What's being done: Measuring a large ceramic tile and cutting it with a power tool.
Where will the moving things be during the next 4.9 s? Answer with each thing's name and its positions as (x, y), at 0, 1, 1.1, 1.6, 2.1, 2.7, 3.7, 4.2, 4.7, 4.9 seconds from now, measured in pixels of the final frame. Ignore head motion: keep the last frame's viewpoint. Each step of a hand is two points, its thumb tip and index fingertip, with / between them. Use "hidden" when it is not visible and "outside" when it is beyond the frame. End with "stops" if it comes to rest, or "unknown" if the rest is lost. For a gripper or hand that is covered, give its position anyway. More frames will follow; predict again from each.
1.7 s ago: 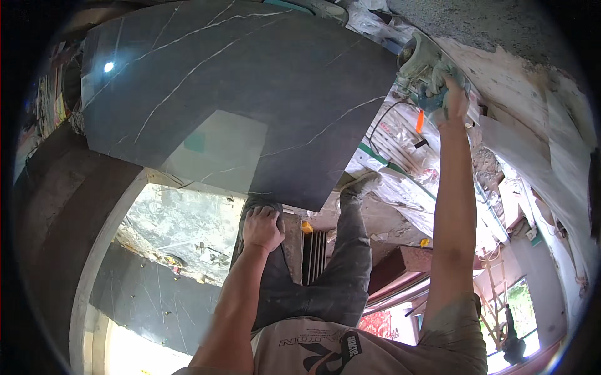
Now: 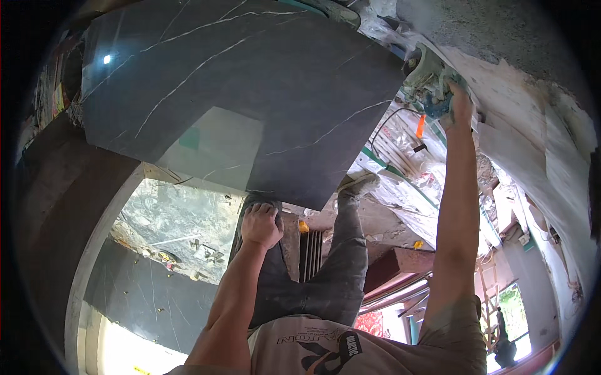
handheld electric tile cutter: (432, 80) (433, 84) (432, 82) (432, 84) (429, 82) (427, 88) (428, 90) (425, 92) stops
right hand: (446, 79)/(444, 76) (450, 85)/(449, 83) (449, 82)/(447, 81) (447, 87)/(446, 84) (445, 85)/(445, 82) (444, 94)/(443, 92) (440, 100)/(440, 94) (437, 103)/(437, 97) (438, 108)/(439, 102) (436, 108)/(436, 104)

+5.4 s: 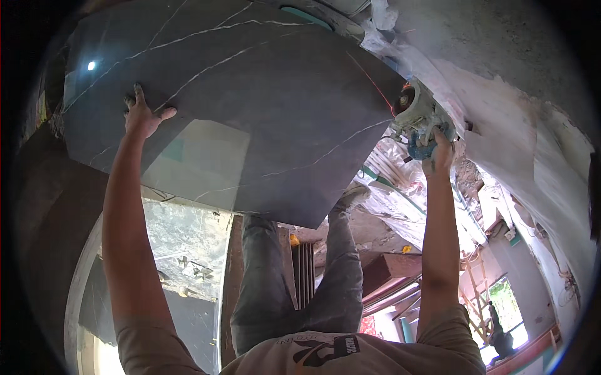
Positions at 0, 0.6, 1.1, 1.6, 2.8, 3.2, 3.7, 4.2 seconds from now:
handheld electric tile cutter: (423, 116) (421, 117) (419, 118) (417, 122) (414, 126) (412, 127) (411, 129) (410, 132)
right hand: (433, 129)/(433, 120) (431, 133)/(433, 124) (428, 135)/(431, 125) (430, 138)/(431, 129) (426, 142)/(428, 133) (424, 145)/(426, 139) (421, 147)/(423, 138) (420, 149)/(422, 141)

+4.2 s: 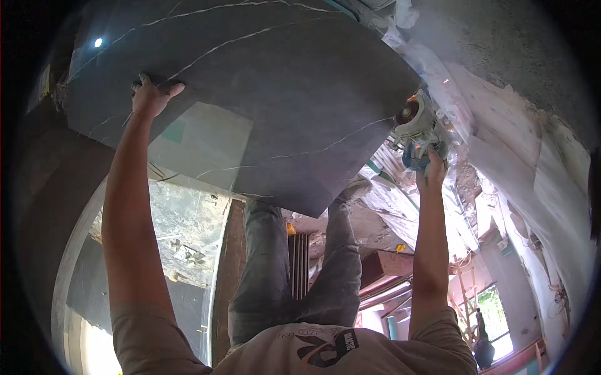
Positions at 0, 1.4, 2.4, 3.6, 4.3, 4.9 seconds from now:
handheld electric tile cutter: (421, 128) (417, 134) (414, 137) stops
right hand: (430, 146)/(431, 138) (425, 151)/(427, 143) (421, 155)/(424, 147) stops

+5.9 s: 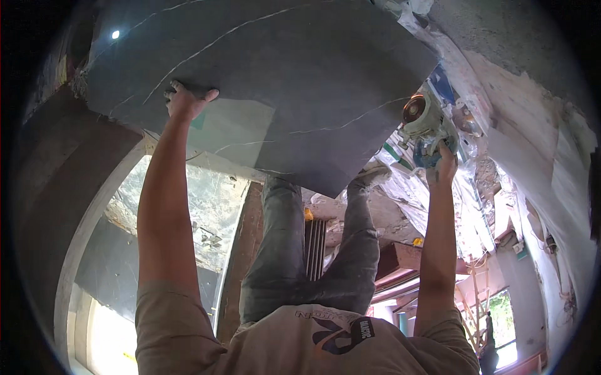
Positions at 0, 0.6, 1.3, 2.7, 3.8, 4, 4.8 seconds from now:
handheld electric tile cutter: (428, 125) (429, 123) (428, 126) (449, 132) (431, 121) (430, 119) (427, 115)
left hand: (214, 94)/(169, 83) (216, 94)/(172, 81) (216, 92)/(171, 80) (334, 197)/(338, 189) (297, 228)/(294, 213) (299, 215)/(292, 201) (298, 197)/(289, 188)
right hand: (441, 141)/(440, 135) (442, 137)/(441, 131) (444, 144)/(443, 136) (464, 151)/(466, 140) (438, 136)/(438, 129) (433, 132)/(433, 126) (425, 120)/(426, 115)

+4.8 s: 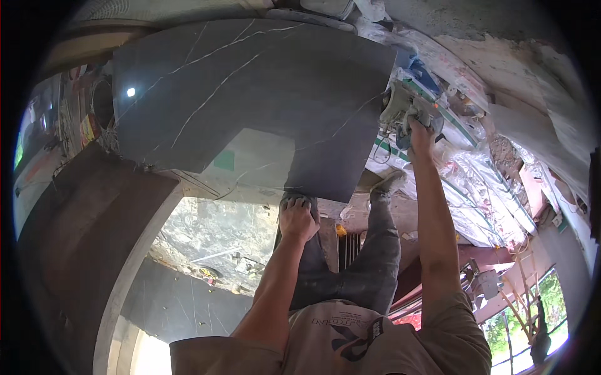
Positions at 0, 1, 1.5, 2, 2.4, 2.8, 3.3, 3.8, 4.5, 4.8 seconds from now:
right hand: (410, 118)/(412, 113) (413, 113)/(415, 108) (413, 117)/(416, 112) (414, 118)/(417, 112) (416, 122)/(416, 118) (413, 131)/(415, 125) (411, 131)/(414, 125) (410, 126)/(414, 123) (411, 131)/(411, 127) (410, 122)/(413, 119)

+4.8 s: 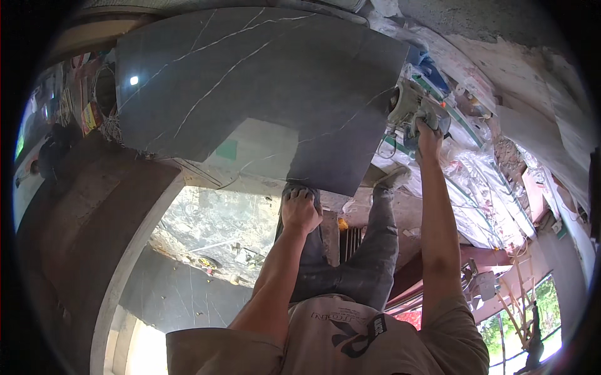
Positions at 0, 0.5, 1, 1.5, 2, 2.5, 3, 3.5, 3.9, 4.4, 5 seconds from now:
right hand: (419, 119)/(421, 116) (419, 123)/(419, 120) (418, 130)/(420, 124) (418, 131)/(419, 126) (419, 120)/(422, 116) (420, 127)/(419, 122) (418, 127)/(418, 123) (417, 129)/(419, 124) (417, 133)/(418, 127) (416, 134)/(417, 128) (418, 123)/(419, 120)

